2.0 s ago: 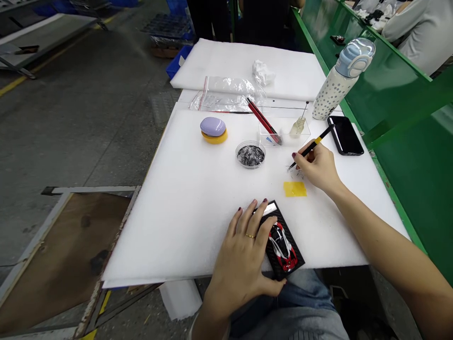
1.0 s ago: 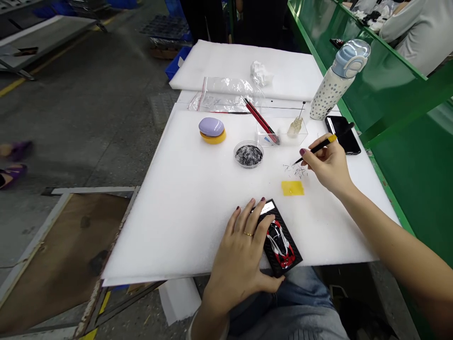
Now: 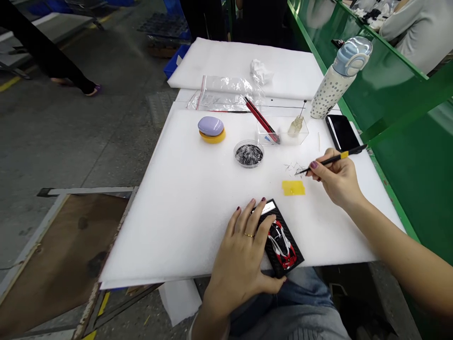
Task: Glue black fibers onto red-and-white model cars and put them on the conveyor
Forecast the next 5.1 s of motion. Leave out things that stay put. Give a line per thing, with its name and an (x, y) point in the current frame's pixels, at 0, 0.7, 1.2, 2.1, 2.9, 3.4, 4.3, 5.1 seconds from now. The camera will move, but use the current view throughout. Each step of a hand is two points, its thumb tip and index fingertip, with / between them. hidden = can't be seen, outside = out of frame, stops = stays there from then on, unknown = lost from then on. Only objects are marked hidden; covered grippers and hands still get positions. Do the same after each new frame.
black tweezers with yellow band: (333, 160) (327, 180) (333, 208) (331, 237) (327, 238) (327, 238) (327, 239) (370, 258)
red-and-white model car on black base: (280, 240) (280, 240) (285, 243) (286, 241) (285, 240) (285, 240) (286, 241) (312, 232)
left hand: (283, 277)/(274, 217) (282, 273)/(274, 217) (295, 289)/(276, 211) (306, 289)/(277, 211) (304, 281)/(277, 211) (305, 291)/(277, 211) (304, 299)/(276, 212) (358, 262)/(317, 223)
right hand: (306, 162)/(315, 165) (303, 186)/(311, 186) (320, 204)/(327, 210) (308, 226)/(319, 236) (305, 227)/(320, 237) (306, 227)/(320, 236) (307, 229)/(322, 237) (349, 233)/(339, 230)

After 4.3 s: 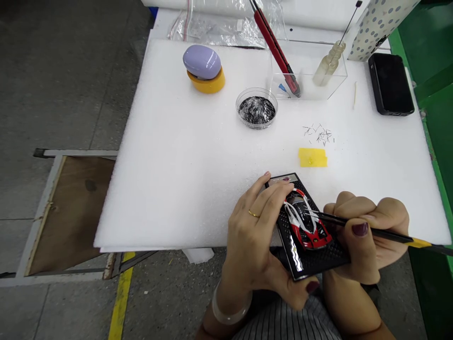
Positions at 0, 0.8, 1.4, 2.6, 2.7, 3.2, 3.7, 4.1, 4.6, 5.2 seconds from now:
black tweezers with yellow band: (382, 233) (419, 253) (414, 252) (424, 225) (432, 239) (417, 231) (413, 231) (414, 231) (416, 226) (430, 250)
red-and-white model car on black base: (306, 224) (338, 214) (341, 216) (350, 216) (348, 218) (350, 211) (347, 212) (348, 211) (349, 212) (346, 221)
left hand: (330, 300)/(293, 187) (405, 259)/(349, 204) (386, 260)/(343, 202) (346, 223)/(339, 201) (340, 237)/(343, 203) (351, 223)/(344, 196) (350, 223)/(342, 196) (354, 225)/(341, 196) (354, 226)/(342, 196) (342, 237)/(335, 200)
right hand: (348, 215)/(367, 227) (393, 220)/(375, 214) (391, 215)/(375, 210) (391, 203)/(373, 198) (396, 212)/(377, 206) (385, 208)/(366, 202) (380, 208)/(364, 201) (382, 208)/(366, 202) (381, 204)/(364, 199) (365, 246)/(378, 224)

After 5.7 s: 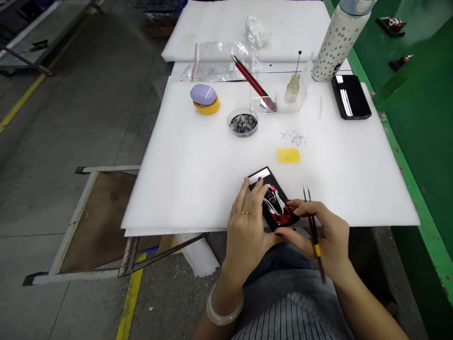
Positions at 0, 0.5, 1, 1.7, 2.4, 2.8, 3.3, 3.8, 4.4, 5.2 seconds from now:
black tweezers with yellow band: (314, 234) (345, 174) (317, 164) (311, 168) (309, 169) (332, 145) (324, 147) (308, 168) (304, 174) (308, 176)
red-and-white model car on black base: (273, 201) (274, 203) (267, 196) (265, 195) (266, 196) (267, 199) (267, 199) (265, 197) stops
left hand: (293, 227)/(269, 185) (293, 233)/(272, 190) (285, 227)/(267, 175) (288, 229)/(268, 176) (290, 233)/(268, 177) (289, 240)/(267, 177) (288, 242)/(267, 179) (280, 229)/(266, 177) (270, 210)/(266, 175) (271, 216)/(266, 176)
right hand: (283, 225)/(297, 215) (310, 177)/(304, 175) (290, 168)/(301, 171) (286, 170)/(297, 179) (288, 171)/(295, 176) (297, 149)/(309, 155) (288, 153)/(303, 154) (291, 171)/(297, 178) (286, 179)/(291, 181) (288, 181)/(296, 184)

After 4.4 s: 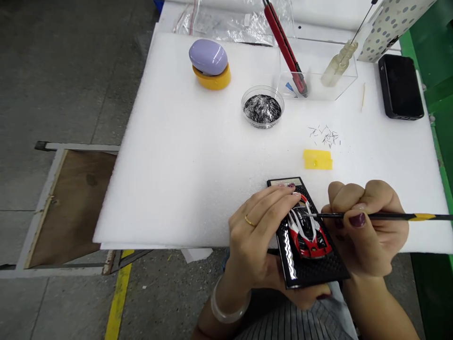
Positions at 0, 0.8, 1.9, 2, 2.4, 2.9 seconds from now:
black tweezers with yellow band: (386, 216) (386, 218) outside outside (432, 219) (440, 263)
left hand: (322, 262)/(306, 197) (328, 276)/(306, 198) (345, 303)/(306, 202) (342, 297)/(308, 205) (328, 284)/(310, 226) (329, 287)/(304, 237)

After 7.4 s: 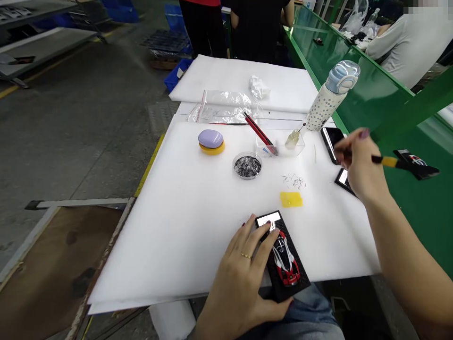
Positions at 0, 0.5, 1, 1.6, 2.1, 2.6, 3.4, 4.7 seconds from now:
black tweezers with yellow band: (379, 160) (336, 161) (316, 153) (313, 155) (334, 206) (329, 211) (341, 259) (333, 254)
left hand: (284, 290)/(278, 232) (301, 297)/(277, 224) (301, 283)/(276, 223) (297, 287)/(275, 224) (301, 304)/(276, 226) (302, 303)/(277, 226) (307, 293)/(278, 222) (298, 278)/(277, 222)
right hand: (342, 136)/(330, 156) (305, 173)/(308, 174) (294, 164)/(303, 163) (293, 168)/(300, 166) (301, 202)/(318, 208) (296, 208)/(310, 212) (308, 246)/(324, 256) (305, 247)/(321, 256)

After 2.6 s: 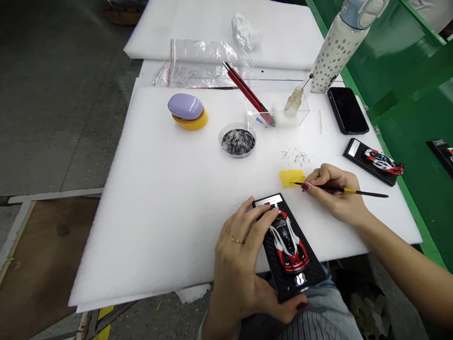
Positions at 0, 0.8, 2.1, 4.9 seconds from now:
black tweezers with yellow band: (341, 190) (361, 250) (351, 245) outside
red-and-white model car on black base: (442, 155) hidden hidden (411, 230)
left hand: (311, 297)/(278, 211) (320, 294)/(279, 207) (307, 275)/(278, 207) (285, 262)/(269, 209)
right hand: (301, 188)/(317, 192) (317, 234)/(337, 245) (314, 236)/(333, 246) (378, 265)/(423, 289)

